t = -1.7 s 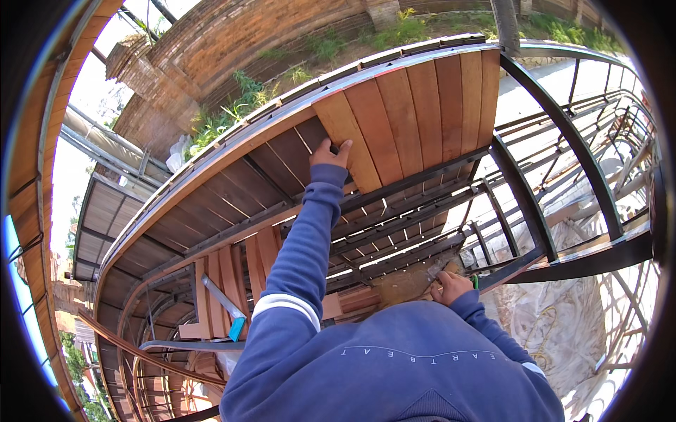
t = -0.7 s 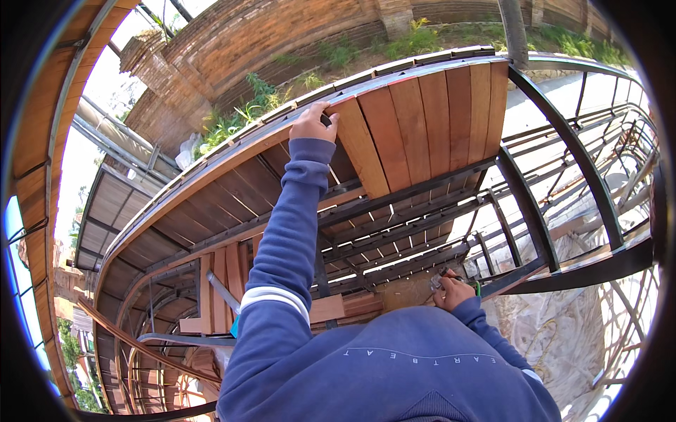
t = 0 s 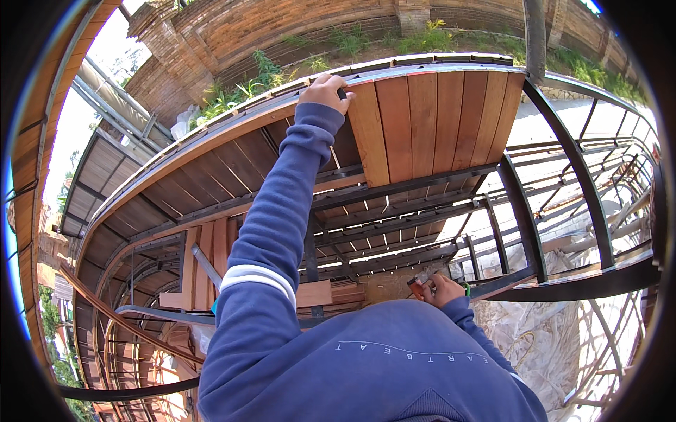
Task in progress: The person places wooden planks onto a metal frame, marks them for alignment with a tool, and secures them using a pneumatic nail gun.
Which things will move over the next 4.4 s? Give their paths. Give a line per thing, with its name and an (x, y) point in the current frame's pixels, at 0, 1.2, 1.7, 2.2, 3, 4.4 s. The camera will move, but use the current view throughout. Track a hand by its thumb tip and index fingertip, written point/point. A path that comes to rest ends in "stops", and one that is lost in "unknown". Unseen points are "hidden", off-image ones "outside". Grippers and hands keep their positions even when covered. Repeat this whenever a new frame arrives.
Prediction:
left hand: (354, 95)/(342, 86) (350, 93)/(337, 85) (344, 90)/(330, 82) (346, 87)/(333, 79) (345, 90)/(341, 82) (333, 96)/(350, 82)
right hand: (426, 287)/(432, 278) (425, 287)/(432, 281) outside/(479, 414) outside/(442, 402) (404, 297)/(412, 295) (406, 293)/(411, 281)

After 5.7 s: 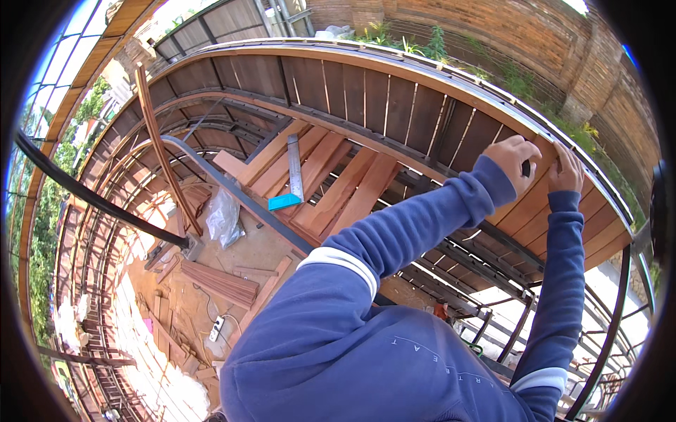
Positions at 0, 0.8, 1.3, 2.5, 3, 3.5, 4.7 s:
light brown wooden plank: (518, 186) (534, 187) hidden hidden hidden hidden (523, 173)
steel try square with teal handle: (294, 179) (294, 179) (276, 184) (320, 343) (295, 342) (271, 264) (486, 182)
left hand: (532, 167)/(534, 156) (303, 185)/(301, 187) (292, 202)/(285, 197) (329, 323)/(328, 308) (331, 332)/(329, 312) (343, 292)/(337, 280) (450, 203)/(454, 199)
right hand: (559, 161)/(557, 141) (584, 167)/(584, 152) (453, 130)/(452, 120) unknown

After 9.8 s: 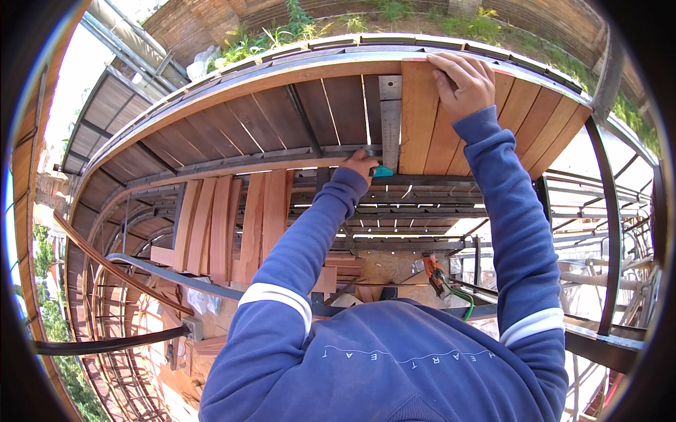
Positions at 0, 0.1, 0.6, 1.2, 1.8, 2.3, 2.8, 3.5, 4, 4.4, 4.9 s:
right hand: (440, 71)/(434, 59) (440, 71)/(434, 59) (441, 71)/(432, 58) (451, 69)/(433, 56) (451, 70)/(433, 57) (450, 70)/(432, 57) (450, 70)/(432, 57) (441, 76)/(433, 58) (437, 78)/(430, 54) (433, 71)/(426, 54) (426, 66)/(423, 56)

